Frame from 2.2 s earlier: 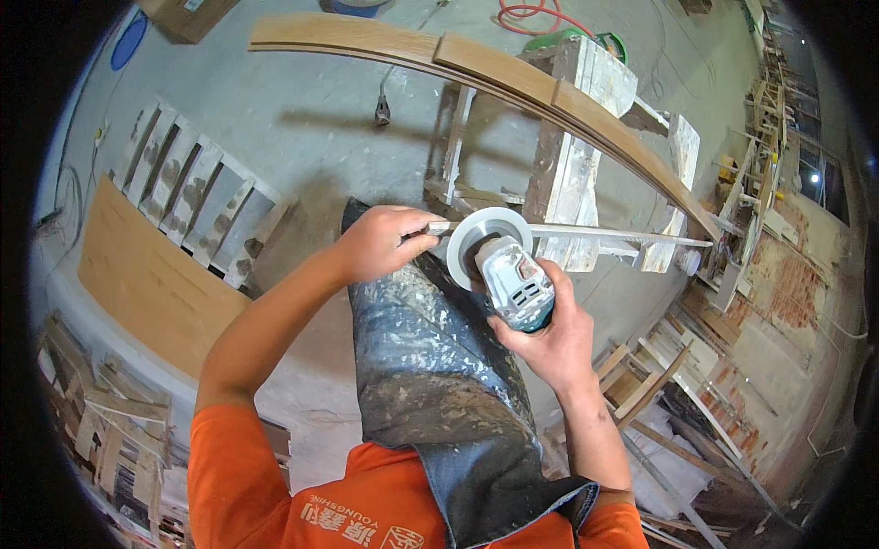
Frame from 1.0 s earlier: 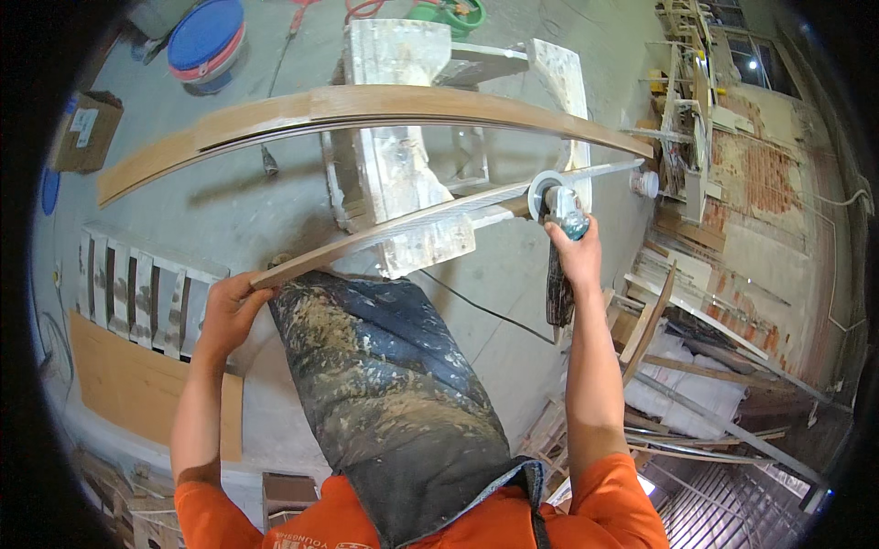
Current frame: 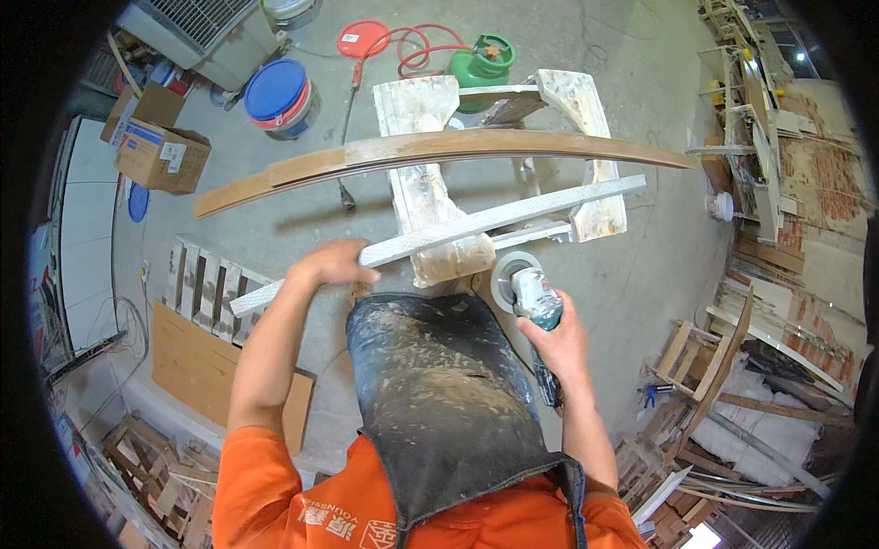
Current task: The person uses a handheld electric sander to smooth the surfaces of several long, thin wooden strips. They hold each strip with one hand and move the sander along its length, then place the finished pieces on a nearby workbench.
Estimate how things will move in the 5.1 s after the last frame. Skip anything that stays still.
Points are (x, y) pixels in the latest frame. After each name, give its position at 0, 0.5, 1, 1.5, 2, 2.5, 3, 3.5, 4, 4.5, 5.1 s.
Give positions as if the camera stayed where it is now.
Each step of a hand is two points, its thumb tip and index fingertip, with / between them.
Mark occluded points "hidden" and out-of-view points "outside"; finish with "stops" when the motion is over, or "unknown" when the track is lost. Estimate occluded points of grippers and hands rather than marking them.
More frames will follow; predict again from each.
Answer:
handheld electric sander: (530, 292) (495, 284) (447, 287) (535, 255) (626, 230) (661, 221) (497, 275) (548, 248) (642, 219) (643, 272) (607, 350)
long thin wooden strip: (453, 229) (456, 243) (458, 248) (467, 246) (497, 239) (488, 235) (460, 244) (470, 240) (486, 237) (472, 250) (451, 116)
left hand: (371, 280)/(368, 253) (385, 276)/(371, 274) (381, 277)/(368, 274) (370, 281)/(358, 278) (355, 283)/(350, 277) (348, 278)/(342, 274) (376, 275)/(362, 270) (371, 276)/(357, 271) (357, 279)/(345, 274) (363, 287)/(354, 276) (378, 145)/(356, 120)
right hand: (520, 322)/(552, 293) (492, 318)/(519, 276) (451, 324)/(468, 271) (526, 285)/(555, 249) (617, 246)/(640, 236) (654, 229)/(671, 233) (495, 308)/(519, 265) (540, 275)/(567, 245) (634, 232)/(653, 228) (642, 274)/(647, 286) (606, 351)/(604, 357)

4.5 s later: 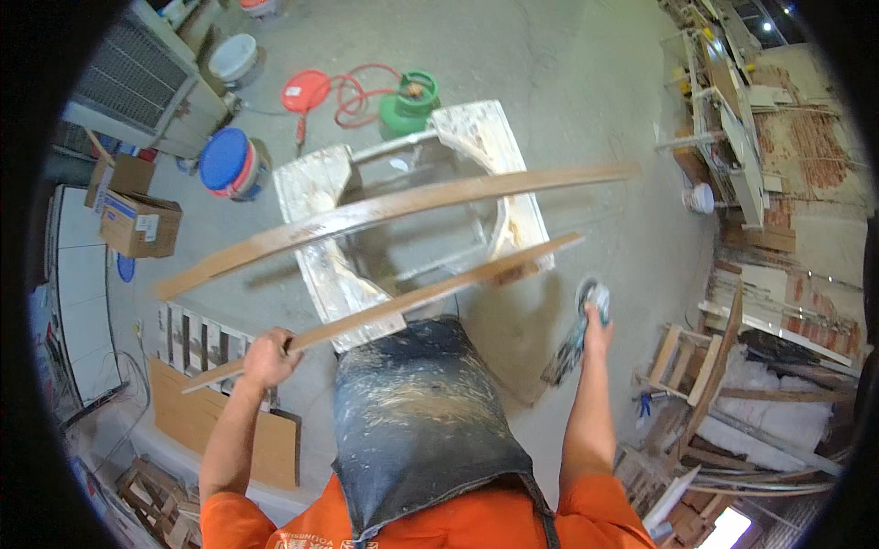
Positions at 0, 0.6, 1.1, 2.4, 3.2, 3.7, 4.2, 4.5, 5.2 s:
handheld electric sander: (593, 301) (563, 384) (562, 425) (563, 374) (566, 382) (572, 383) (577, 382) (573, 386) (567, 373)
long thin wooden strip: (398, 305) (355, 178) (362, 153) (363, 148) (363, 148) hidden hidden hidden hidden
long thin wooden strip: (439, 194) (439, 194) (439, 194) (464, 177) (418, 166) (410, 142) (389, 146) (391, 155) (400, 130)
long thin wooden strip: hidden hidden hidden hidden (423, 205) (423, 205) (423, 205) (423, 205) (447, 193)
left hand: (298, 352)/(290, 342) (282, 228)/(263, 206) (312, 188)/(296, 165) (327, 228)/(319, 206) (303, 219)/(291, 197) (259, 219)/(249, 204) (255, 213)/(247, 194) (266, 213)/(259, 194) (391, 220)/(386, 203)
right hand: (589, 304)/(602, 312) (558, 387)/(562, 390) (558, 427)/(559, 428) (557, 378)/(559, 379) (562, 387)/(566, 388) (566, 387)/(571, 389) (567, 387)/(578, 389) (572, 388)/(571, 389) (559, 384)/(567, 387)

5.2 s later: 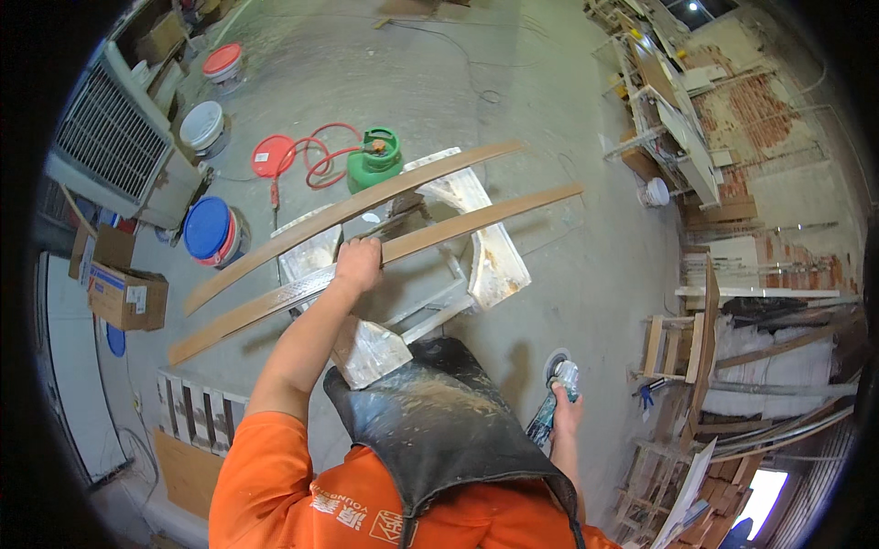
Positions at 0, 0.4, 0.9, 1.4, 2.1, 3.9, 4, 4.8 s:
handheld electric sander: (563, 376) (565, 384) (559, 374) (565, 383) (556, 375) (429, 416) (421, 418) (312, 432)
long thin wooden strip: (419, 239) (414, 253) (410, 244) (381, 233) (367, 241) stops
long thin wooden strip: hidden hidden hidden (410, 255) (394, 265) (380, 352) (380, 352) (363, 363)
left hand: (378, 269)/(371, 255) (379, 292)/(368, 277) (377, 287)/(371, 267) (353, 266)/(348, 250) (378, 289)/(373, 265) (295, 414)/(294, 397) stops
right hand: (558, 387)/(567, 389) (557, 393)/(567, 397) (551, 382)/(559, 380) (559, 390)/(563, 388) (550, 383)/(558, 380) (429, 446)/(451, 414) (420, 447)/(442, 413) (323, 461)/(316, 417)

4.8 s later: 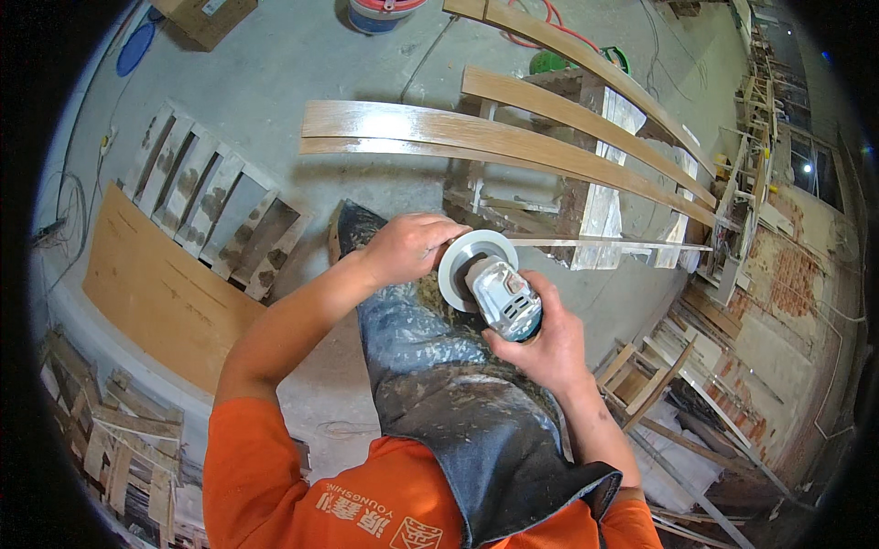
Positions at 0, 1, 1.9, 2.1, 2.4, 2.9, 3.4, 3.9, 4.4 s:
handheld electric sander: (496, 288) (632, 267) (670, 264) (639, 271) (592, 268) (666, 261) (688, 256) (676, 291) (561, 283)
long thin wooden strip: (591, 243) (586, 237) (566, 229) (565, 229) (541, 227) (522, 232) (499, 236) (513, 236) (548, 227)
left hand: (457, 248)/(470, 229) (405, 243)/(424, 223) (337, 233)/(355, 213) (319, 242)/(335, 223) (262, 253)/(269, 239) (232, 253)/(238, 239) (200, 257)/(203, 243) (229, 256)/(230, 242) (364, 244)/(365, 231)
right hand: (489, 336)/(523, 272) (621, 284)/(644, 273) (662, 269)/(673, 275) (632, 286)/(649, 276) (587, 301)/(608, 266) (659, 273)/(672, 267) (682, 261)/(691, 267) (673, 291)/(671, 298) (554, 321)/(584, 281)

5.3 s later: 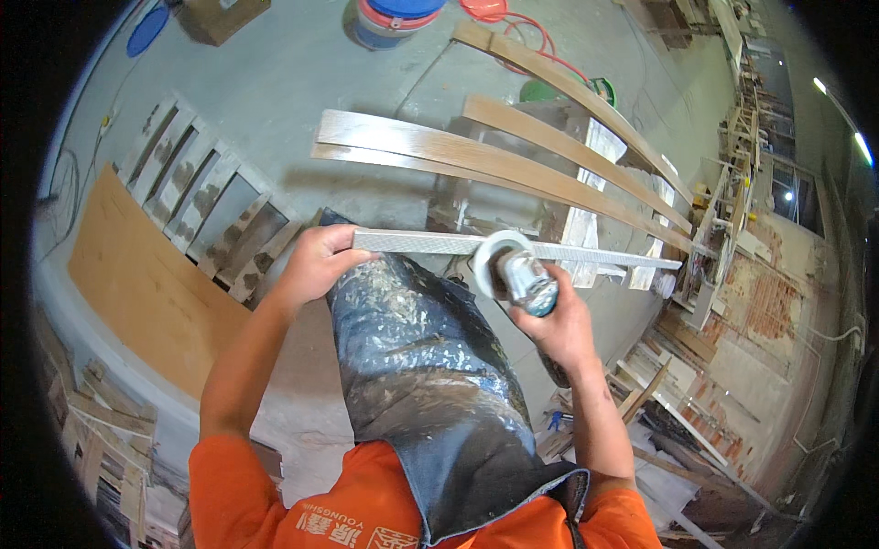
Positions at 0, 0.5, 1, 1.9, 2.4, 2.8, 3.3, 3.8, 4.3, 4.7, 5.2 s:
handheld electric sander: (519, 276) (605, 284) (584, 303) (610, 281) (658, 272) (669, 275) (590, 348) (562, 363) (565, 374) (565, 361) (568, 365)
left hand: (368, 254)/(374, 246) (336, 252)/(339, 237) (465, 252)/(465, 226) (452, 261)/(446, 251) (402, 256)/(400, 243) (401, 256)/(399, 243) (433, 277)/(423, 256) (438, 239)/(445, 218) (419, 222)/(428, 213) (436, 247)/(429, 223) (471, 246)/(467, 222)
right hand: (514, 313)/(544, 268) (597, 301)/(614, 292) (575, 331)/(595, 304) (601, 301)/(621, 282) (652, 281)/(662, 278) (664, 279)/(669, 285) (594, 348)/(585, 353) (564, 364)/(553, 370) (569, 370)/(557, 375) stops

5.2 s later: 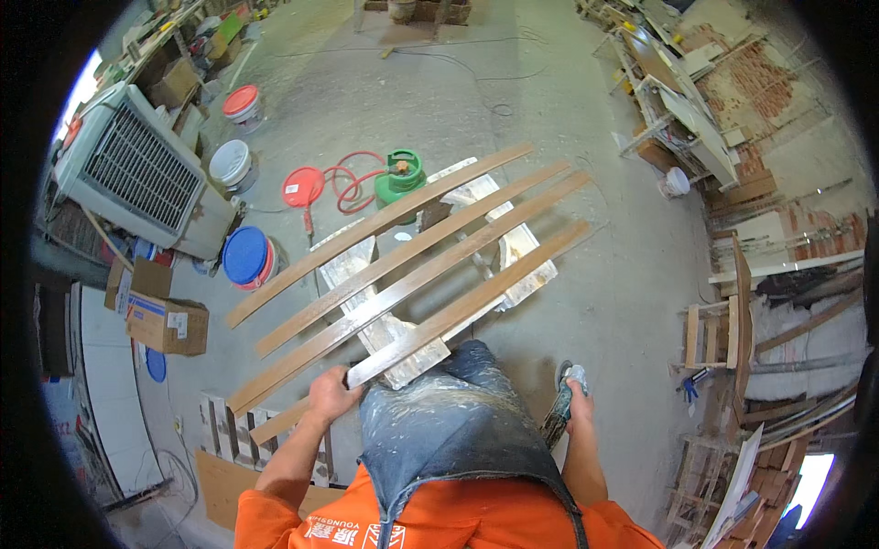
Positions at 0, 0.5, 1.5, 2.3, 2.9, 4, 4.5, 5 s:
handheld electric sander: (573, 380) (569, 394) (574, 370) (565, 381) (566, 379) (591, 365) (584, 362) (561, 344)
long thin wooden strip: (429, 329) (413, 249) (396, 253) stops
long thin wooden strip: (401, 290) (401, 290) (401, 290) (407, 290) (428, 328) (441, 327) (441, 327) (425, 341)
left hand: (359, 388)/(348, 377) (350, 308)/(338, 297) (375, 333)/(363, 316) (345, 348)/(333, 335) (379, 382)/(356, 373) (320, 351)/(315, 341) (329, 352)/(319, 339) (309, 440)/(287, 418)
right hand: (570, 380)/(577, 387) (566, 396)/(571, 403) (574, 366)/(569, 372) (561, 382)/(566, 387) (563, 380)/(566, 385) (590, 368)/(594, 370) (582, 368)/(584, 368) (564, 351)/(567, 351)

